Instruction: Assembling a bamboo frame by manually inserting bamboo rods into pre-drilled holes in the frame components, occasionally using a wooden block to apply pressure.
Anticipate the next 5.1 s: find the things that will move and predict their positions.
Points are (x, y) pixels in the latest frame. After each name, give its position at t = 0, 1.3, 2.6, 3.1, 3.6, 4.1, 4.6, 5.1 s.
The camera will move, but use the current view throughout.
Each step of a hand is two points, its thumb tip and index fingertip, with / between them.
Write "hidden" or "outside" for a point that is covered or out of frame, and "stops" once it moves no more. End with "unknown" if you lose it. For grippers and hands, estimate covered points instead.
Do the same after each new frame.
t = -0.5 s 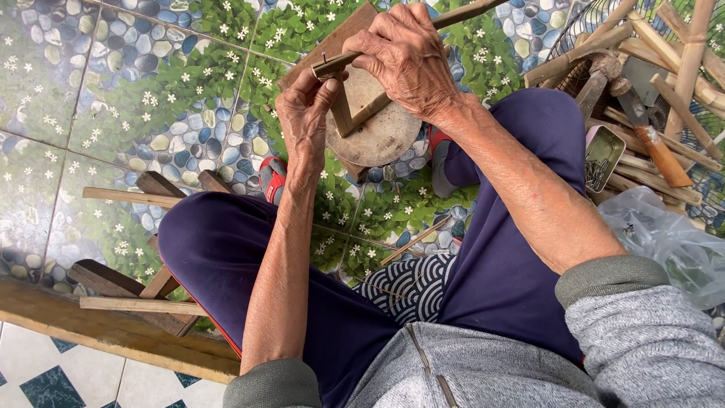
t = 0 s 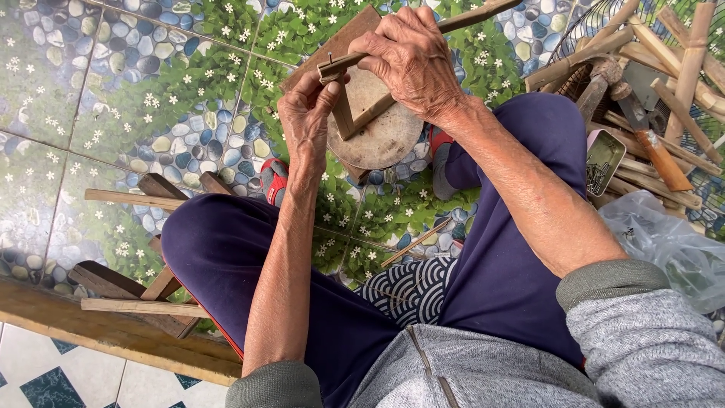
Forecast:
left hand: (338, 82)/(340, 68) (332, 81)/(332, 76) (328, 78)/(331, 74) (327, 77)/(332, 74) (329, 78)/(332, 75) (319, 72)/(324, 59) (306, 59)/(314, 39) (317, 68)/(327, 52)

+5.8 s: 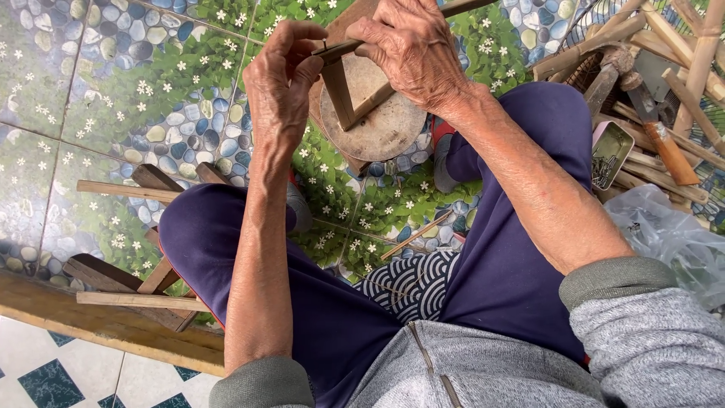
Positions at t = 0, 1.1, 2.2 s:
left hand: (315, 53)/(319, 35) (331, 69)/(328, 64) (339, 73)/(333, 53)
right hand: (356, 45)/(353, 29) (355, 46)/(354, 31) (351, 59)/(345, 27)

